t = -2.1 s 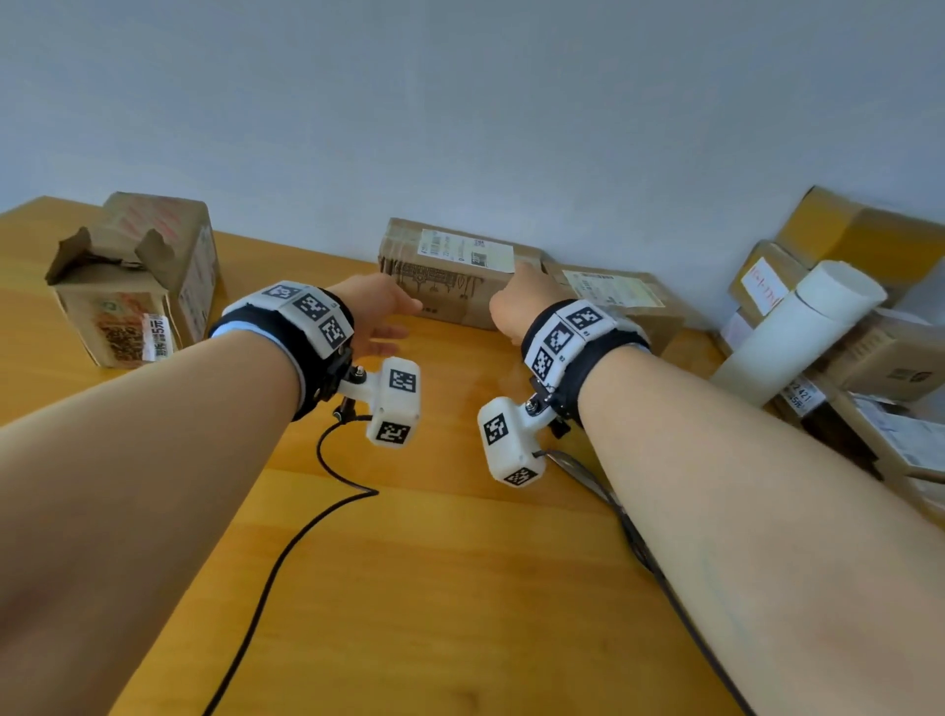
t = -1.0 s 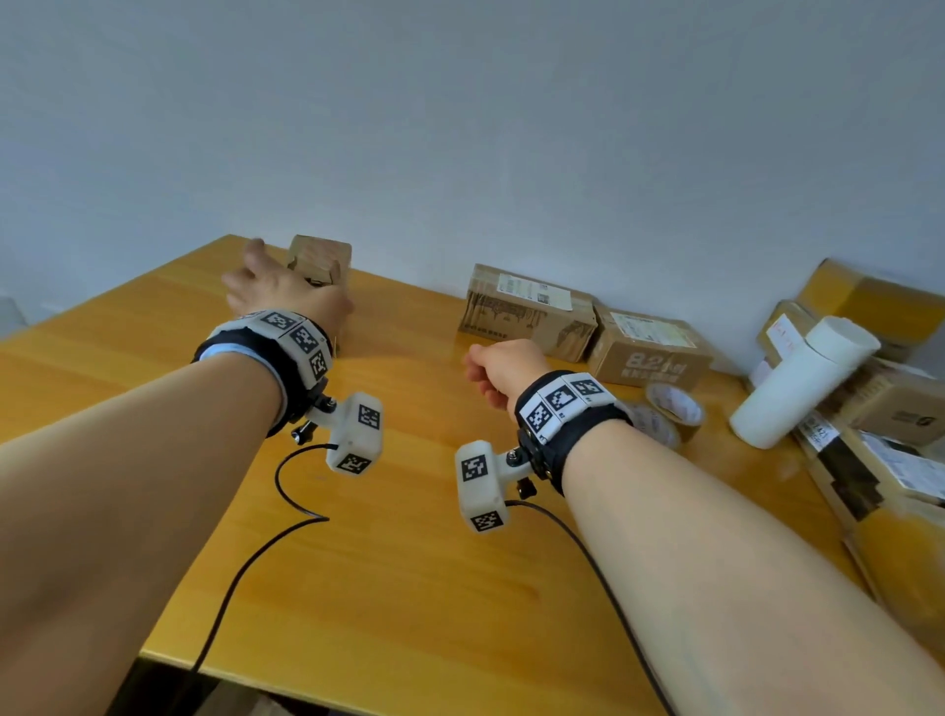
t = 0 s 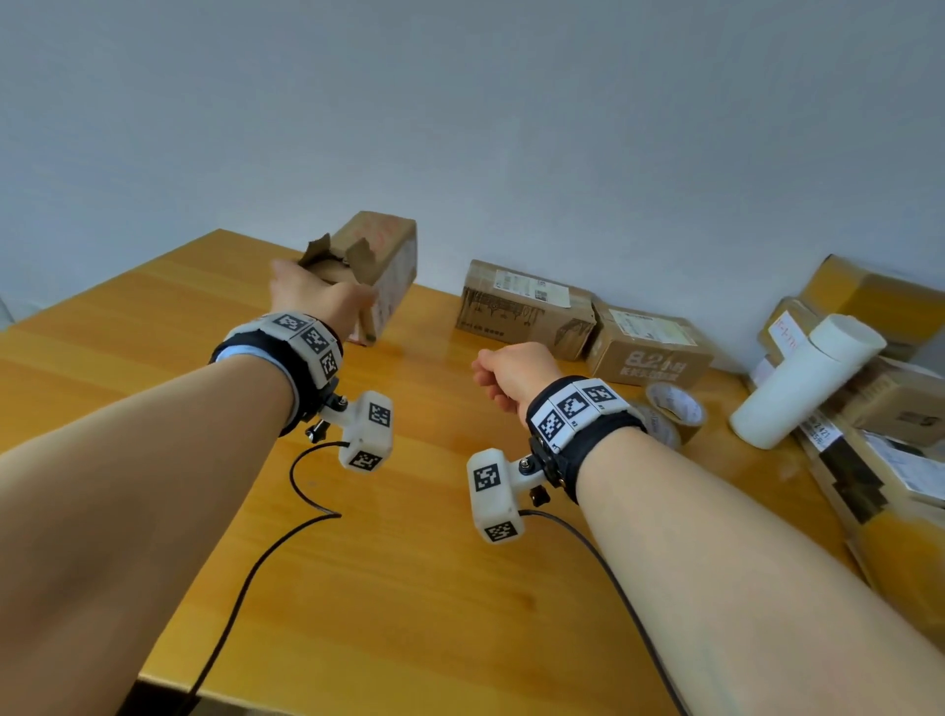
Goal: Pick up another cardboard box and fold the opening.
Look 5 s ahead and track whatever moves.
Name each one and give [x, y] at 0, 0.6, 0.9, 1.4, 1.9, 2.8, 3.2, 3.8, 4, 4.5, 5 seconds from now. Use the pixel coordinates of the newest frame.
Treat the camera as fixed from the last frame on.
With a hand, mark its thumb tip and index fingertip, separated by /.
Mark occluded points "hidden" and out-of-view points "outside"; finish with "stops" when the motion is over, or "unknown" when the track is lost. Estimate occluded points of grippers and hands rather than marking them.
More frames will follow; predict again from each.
small cardboard box with torn flap and red-printed tape: [369, 269] [494, 352] [514, 381] [517, 380] [515, 381] [514, 383] [512, 384] [515, 377] [513, 368] [527, 368] [532, 367]
roll of clear yellowish packing tape: [659, 428] [659, 428] [659, 428] [659, 428] [659, 428] [659, 428] [659, 428] [659, 428] [659, 428] [659, 428] [622, 439]
left hand: [367, 293]/[314, 275] [428, 367]/[443, 308] [458, 386]/[462, 331] [489, 364]/[485, 327] [495, 353]/[482, 350] [488, 345]/[490, 347] [487, 356]/[474, 333] [486, 355]/[479, 333] [485, 349]/[478, 333] [487, 321]/[476, 320] [513, 382]/[476, 321]
right hand: [487, 359]/[478, 372] [592, 316]/[566, 356] [591, 366]/[583, 368] [547, 333]/[536, 323] [510, 353]/[514, 350] [510, 352]/[514, 351] [510, 351]/[504, 351] [527, 362]/[503, 346] [526, 372]/[505, 344] [582, 382]/[575, 374] [603, 442]/[612, 413]

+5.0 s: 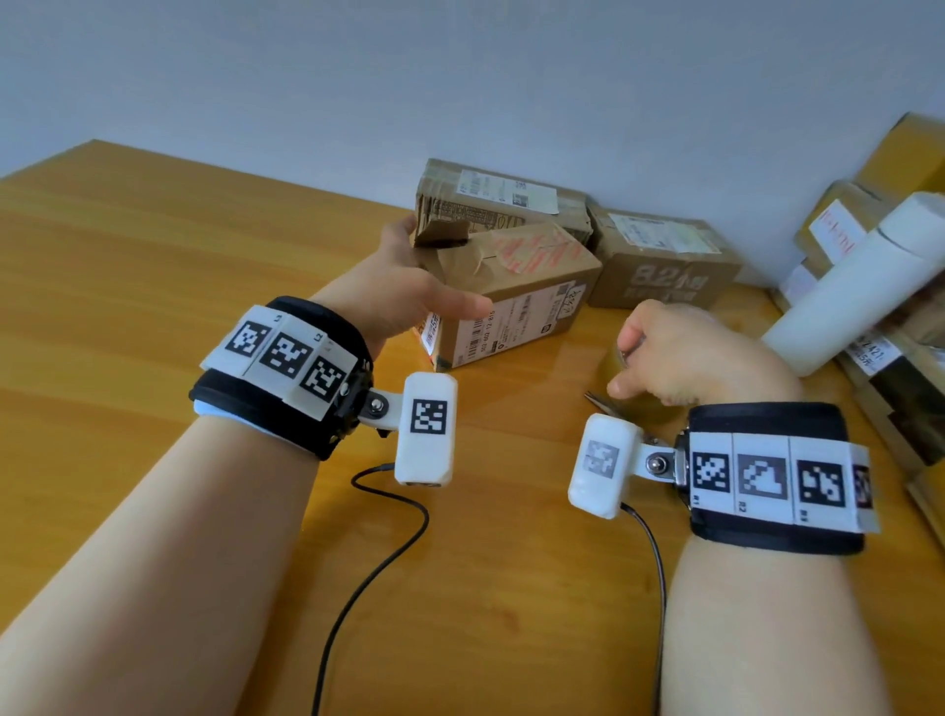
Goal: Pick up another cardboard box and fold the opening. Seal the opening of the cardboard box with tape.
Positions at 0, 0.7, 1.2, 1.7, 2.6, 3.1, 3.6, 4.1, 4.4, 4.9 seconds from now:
small cardboard box with torn flap and red-printed tape: [506, 294] [487, 281] [480, 281] [483, 284] [483, 282] [485, 284] [474, 281] [463, 303] stops
roll of clear yellowish packing tape: [632, 384] [567, 323] [540, 328] [541, 330] [570, 276] [568, 274] [540, 271] [558, 282] [547, 264] [557, 258]
left hand: [480, 316]/[429, 235] [449, 261]/[428, 242] [492, 267]/[459, 238] [487, 278]/[457, 264] [494, 295]/[453, 218] [489, 297]/[465, 260] [472, 284]/[457, 246] [524, 310]/[538, 214] [543, 295]/[545, 209] [548, 274]/[552, 192]
right hand: [605, 387]/[616, 348] [574, 318]/[561, 306] [552, 327]/[539, 317] [547, 328]/[534, 315] [587, 272]/[571, 250] [580, 274]/[562, 246] [553, 287]/[535, 264] [557, 267]/[538, 253] [567, 258]/[543, 238] [571, 243]/[561, 221]

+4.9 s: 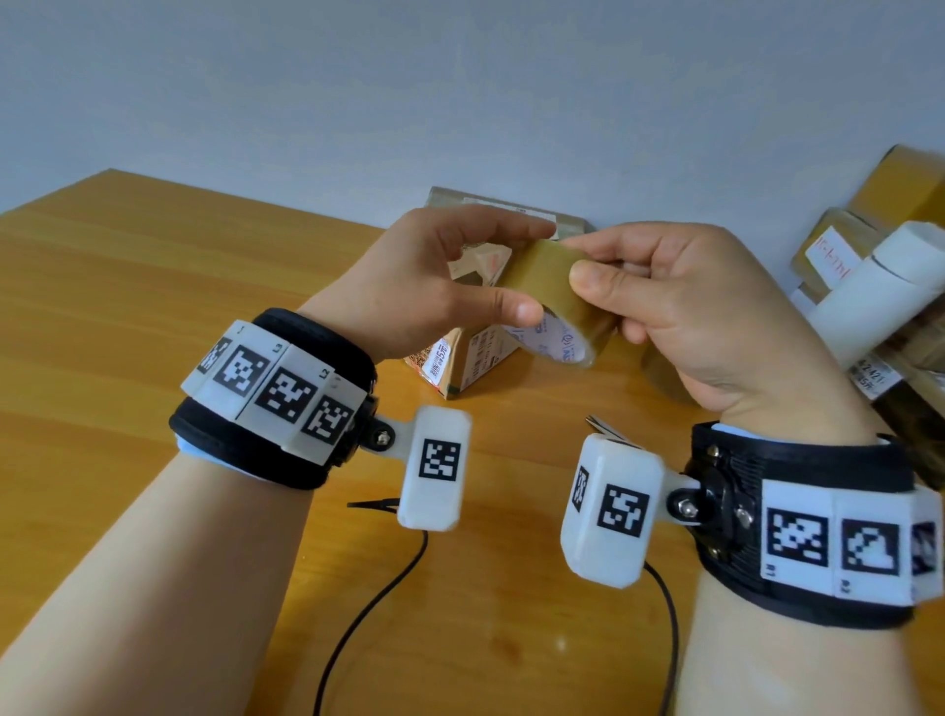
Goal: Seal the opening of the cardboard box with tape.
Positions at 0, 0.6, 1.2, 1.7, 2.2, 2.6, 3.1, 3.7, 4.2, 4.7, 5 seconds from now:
small cardboard box with torn flap and red-printed tape: [467, 340] [467, 340] [467, 340] [467, 340] [467, 340] [467, 340] [467, 340] [482, 313] [483, 322] stops
roll of clear yellowish packing tape: [554, 301] [554, 288] [565, 255] [562, 305] [566, 318] [569, 367] [582, 365] [590, 365] stops
left hand: [547, 303]/[551, 224] [514, 319]/[509, 253] [514, 320]/[501, 226] [518, 261]/[507, 257] [472, 233]/[471, 240] [497, 269]/[495, 273] [448, 213]/[458, 138] [451, 322]/[461, 227] [440, 325]/[465, 241] [454, 308]/[480, 240] [504, 282]/[480, 239]
right hand: [569, 273]/[560, 253] [655, 182]/[617, 178] [558, 260]/[584, 214] [573, 302]/[547, 249] [543, 248]/[538, 229] [527, 316]/[530, 295] [548, 279]/[557, 292] [560, 276]/[567, 291] [549, 281]/[559, 296] stops

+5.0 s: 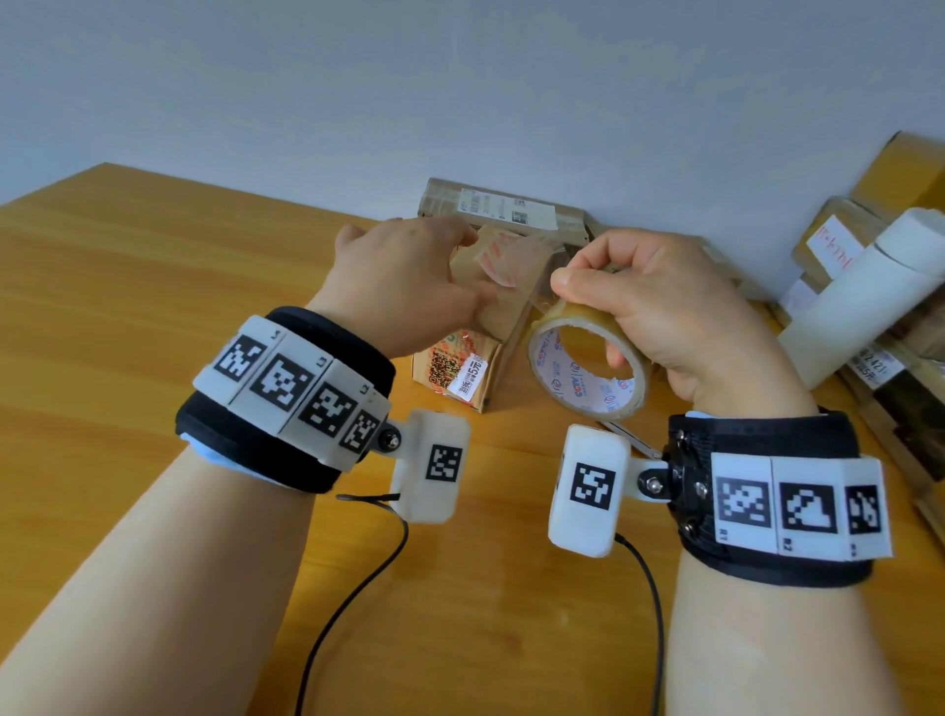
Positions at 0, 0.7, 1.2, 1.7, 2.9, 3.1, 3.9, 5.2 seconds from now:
small cardboard box with torn flap and red-printed tape: [483, 314] [491, 320] [497, 325] [501, 329] [507, 329] [503, 328] [468, 334] [470, 332]
roll of clear yellowish packing tape: [588, 360] [588, 373] [577, 383] [574, 387] [592, 379] [588, 375] [572, 359] [580, 363]
left hand: [502, 272]/[478, 229] [481, 308]/[487, 308] [499, 334]/[506, 322] [491, 307]/[505, 322] [488, 353]/[510, 308] [490, 348]/[510, 310] [475, 347]/[509, 285] [500, 347]/[490, 310]
right hand: [552, 275]/[563, 287] [548, 291]/[559, 304] [535, 295]/[548, 318] [529, 303]/[539, 319] [551, 295]/[564, 317] [552, 293]/[559, 312] [557, 269]/[557, 291] [563, 274]/[563, 296]

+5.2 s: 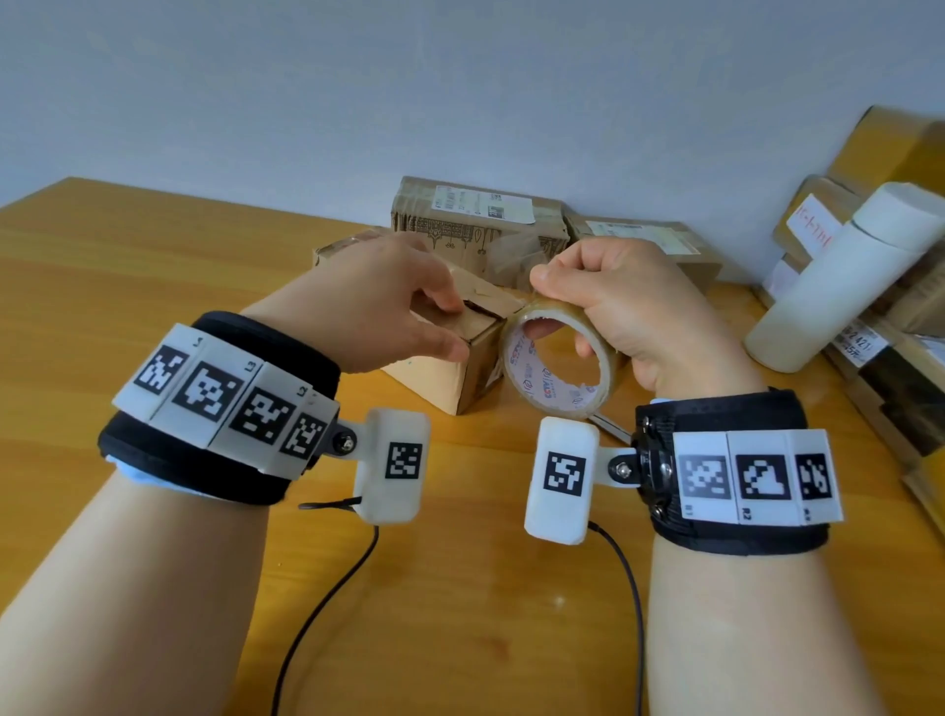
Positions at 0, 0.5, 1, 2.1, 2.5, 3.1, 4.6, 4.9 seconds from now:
small cardboard box with torn flap and red-printed tape: [437, 332] [442, 329] [441, 336] [441, 321] [410, 305] stops
roll of clear yellowish packing tape: [558, 357] [562, 358] [571, 358] [584, 366] [561, 371] [516, 261] [530, 266] [527, 267]
left hand: [474, 345]/[464, 308] [463, 362]/[487, 299] [485, 349]/[493, 291] [424, 347]/[510, 241] [506, 262]/[486, 250] [415, 190]/[404, 211] [331, 258]/[338, 271] [328, 254]/[337, 272]
right hand: [535, 268]/[537, 290] [538, 270]/[538, 290] [548, 270]/[552, 290] [551, 276]/[555, 298] [504, 269]/[516, 287] [533, 280]/[525, 190] [532, 230]/[541, 189] [529, 228]/[541, 189]

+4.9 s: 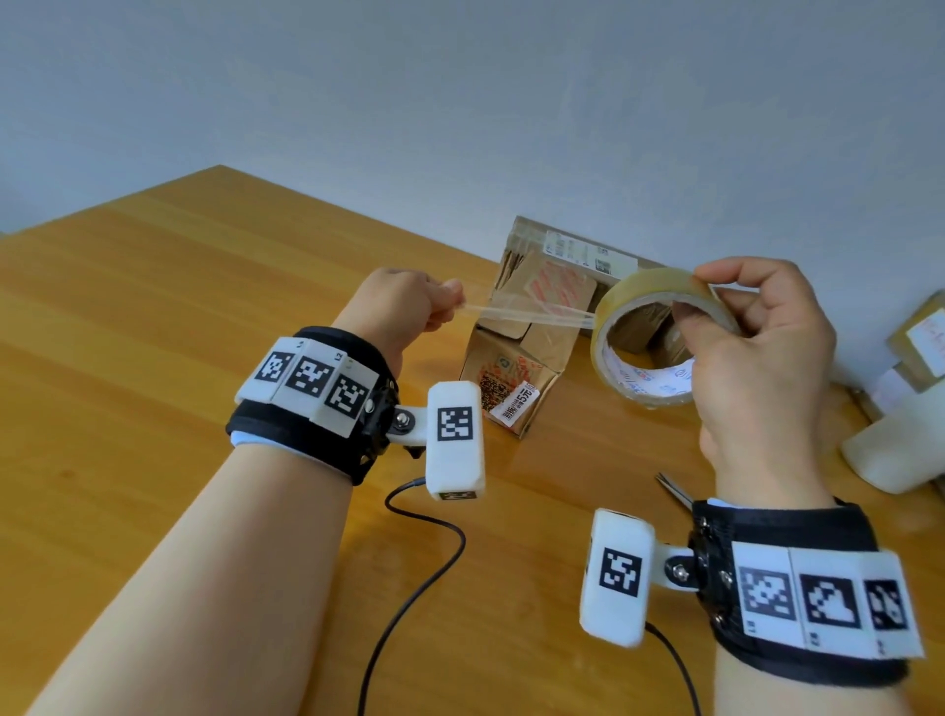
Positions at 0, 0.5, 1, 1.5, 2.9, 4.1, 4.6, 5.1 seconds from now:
small cardboard box with torn flap and red-printed tape: [526, 340] [526, 340] [526, 340] [526, 340] [526, 340] [579, 351] [567, 351] [556, 350]
roll of clear yellowish packing tape: [663, 338] [662, 341] [675, 341] [683, 342] [713, 340] [716, 321] [699, 319] [676, 312]
left hand: [459, 284]/[465, 303] [465, 279]/[465, 312] [469, 284]/[473, 309] [472, 267]/[478, 298] [517, 325]/[516, 349] [529, 325]/[508, 351] [527, 303]/[521, 282] [574, 354]/[553, 279]
right hand: [670, 300]/[702, 270] [670, 309]/[699, 276] [683, 309]/[710, 273] [691, 311]/[725, 277] [727, 319]/[771, 277] [728, 304]/[697, 322] [711, 300]/[681, 327] [690, 301]/[678, 302]

